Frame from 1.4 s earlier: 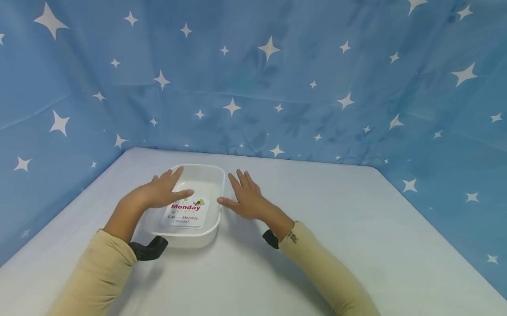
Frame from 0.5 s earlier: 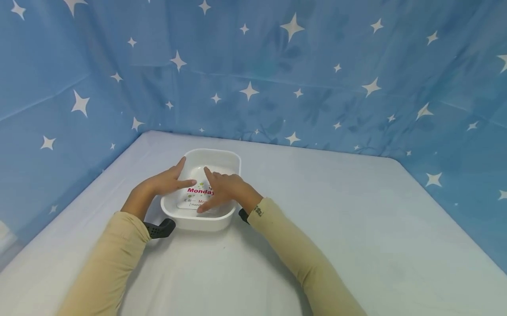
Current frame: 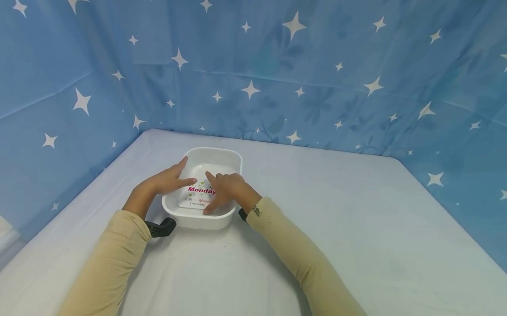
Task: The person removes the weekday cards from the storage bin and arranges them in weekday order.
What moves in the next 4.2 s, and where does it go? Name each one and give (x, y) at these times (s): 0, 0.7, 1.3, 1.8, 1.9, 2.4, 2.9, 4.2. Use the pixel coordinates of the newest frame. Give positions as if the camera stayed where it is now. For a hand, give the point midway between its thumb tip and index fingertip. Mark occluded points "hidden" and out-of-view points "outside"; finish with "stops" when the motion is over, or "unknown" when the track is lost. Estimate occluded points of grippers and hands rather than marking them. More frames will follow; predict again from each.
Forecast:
Monday flashcard: (201, 193) (200, 189) (204, 184) (219, 166) (225, 160) (248, 163) (259, 163) (266, 177)
right hand: (209, 192) (209, 191) (210, 187) (225, 171) (232, 166) (256, 167) (267, 168) (272, 180)

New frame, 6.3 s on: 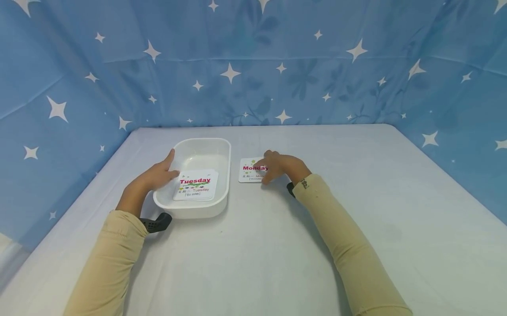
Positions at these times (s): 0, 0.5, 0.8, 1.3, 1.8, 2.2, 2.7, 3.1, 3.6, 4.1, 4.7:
Monday flashcard: (256, 170) (256, 171) (255, 170) (252, 170) (249, 170) (241, 173) stops
Tuesday flashcard: (195, 184) (195, 184) (195, 184) (195, 184) (195, 184) (195, 184) (195, 184) (195, 184) (192, 186) (192, 183) (190, 175)

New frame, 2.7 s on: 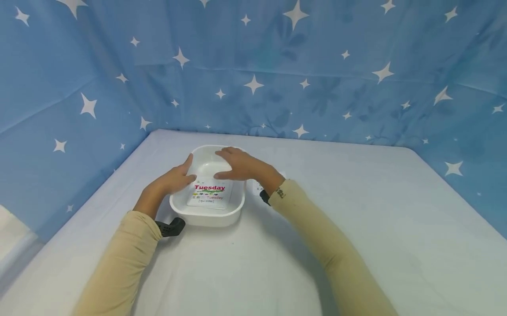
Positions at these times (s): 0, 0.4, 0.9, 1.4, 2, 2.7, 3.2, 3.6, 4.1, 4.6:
Tuesday flashcard: (209, 191) (209, 191) (207, 192) (207, 189) (207, 181) (227, 165) (249, 165) (278, 164) (306, 176) hidden
right hand: (220, 165) (215, 191) (214, 192) (213, 190) (213, 181) (236, 167) (258, 168) (288, 169) (316, 178) unknown

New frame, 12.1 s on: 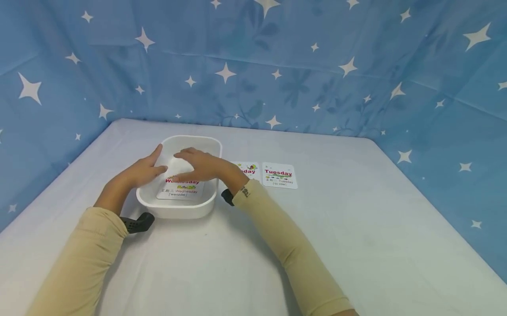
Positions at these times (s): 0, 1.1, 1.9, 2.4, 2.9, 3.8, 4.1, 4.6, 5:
Wednesday flashcard: (181, 184) (180, 185) (179, 181) (183, 168) (189, 161) (208, 154) (231, 157) (268, 162) (300, 169)
right hand: (177, 167) (181, 187) (180, 185) (185, 174) (191, 167) (213, 158) (234, 161) (273, 166) (304, 173)

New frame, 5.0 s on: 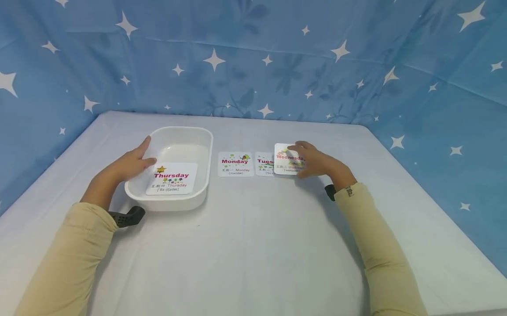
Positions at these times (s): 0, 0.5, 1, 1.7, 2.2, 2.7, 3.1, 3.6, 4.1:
Wednesday flashcard: (292, 159) (303, 162) (306, 166) stops
right hand: (297, 162) (308, 167) (311, 171) (313, 171) (313, 167) (263, 141) (196, 151) (177, 182) (179, 184)

